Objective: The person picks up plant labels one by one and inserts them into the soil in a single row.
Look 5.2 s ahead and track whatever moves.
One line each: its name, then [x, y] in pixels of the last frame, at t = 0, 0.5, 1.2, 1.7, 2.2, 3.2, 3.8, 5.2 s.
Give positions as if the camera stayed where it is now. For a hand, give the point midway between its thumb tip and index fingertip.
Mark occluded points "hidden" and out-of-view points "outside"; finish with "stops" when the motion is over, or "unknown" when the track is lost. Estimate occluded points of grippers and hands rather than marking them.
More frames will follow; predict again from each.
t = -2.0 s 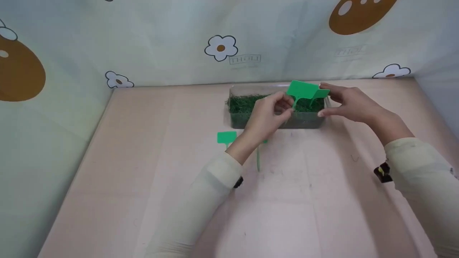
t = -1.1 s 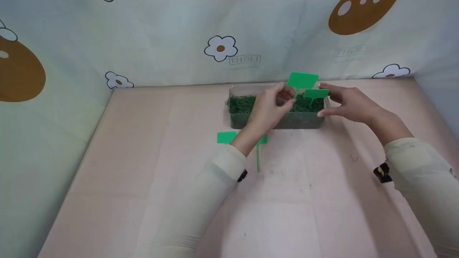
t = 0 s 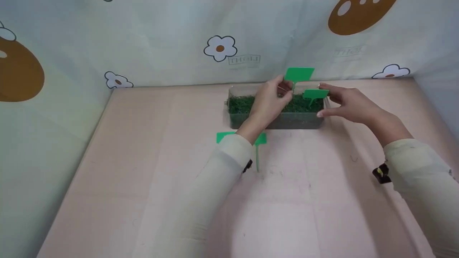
green T-shaped plant label: [298, 76] [296, 78] [294, 84] [293, 87] [293, 88] [292, 91] stops
left hand: [291, 91] [291, 92] [289, 95] [287, 97] [285, 97] [284, 99] [283, 98] [281, 103]

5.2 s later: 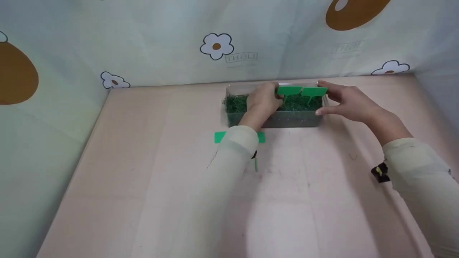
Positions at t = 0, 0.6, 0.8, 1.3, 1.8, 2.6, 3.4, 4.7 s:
left hand: [279, 101] [276, 100] [275, 100] [272, 97] [269, 95] [266, 95] [265, 99] [265, 110]

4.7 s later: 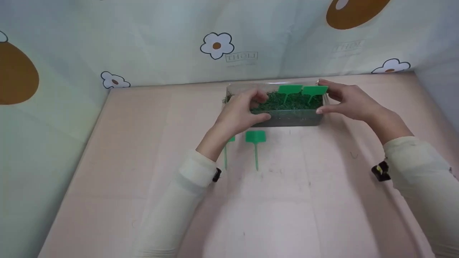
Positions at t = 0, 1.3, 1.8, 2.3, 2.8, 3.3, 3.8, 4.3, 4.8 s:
green T-shaped plant label: [255, 138] [255, 138] [255, 138] [255, 138] [255, 138] [255, 138] [259, 138] [264, 139] [269, 151]
left hand: [266, 109] [261, 126] [259, 133] [259, 139] [259, 143] [259, 145] [253, 153] [247, 148] [250, 150]

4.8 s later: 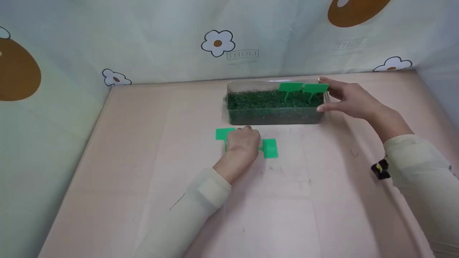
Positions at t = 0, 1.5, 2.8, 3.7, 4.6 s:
green T-shaped plant label: [269, 148] [275, 95] [272, 72] [272, 73] [269, 77]
left hand: [250, 148] [264, 110] [265, 86] stops

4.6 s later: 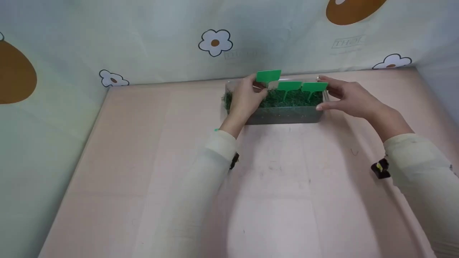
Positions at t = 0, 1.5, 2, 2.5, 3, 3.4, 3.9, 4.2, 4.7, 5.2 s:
green T-shaped plant label: [268, 77] [264, 87] stops
left hand: [264, 88] [259, 94] [259, 94] [259, 93] [256, 90] [253, 88] [248, 87] [245, 89] [241, 98] [235, 106]

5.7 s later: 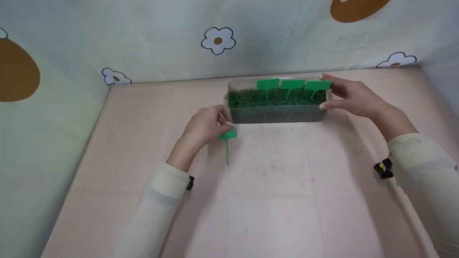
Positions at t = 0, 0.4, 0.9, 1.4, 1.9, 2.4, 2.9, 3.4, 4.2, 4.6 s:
green T-shaped plant label: [227, 135] [227, 135] [230, 134] [235, 137] [236, 139] [240, 142] [243, 115] [248, 100] [242, 71] [236, 72]
left hand: [228, 127] [221, 151] [215, 146] [216, 150] [216, 144] [219, 152] [230, 131] [237, 118] [239, 89] [237, 83]

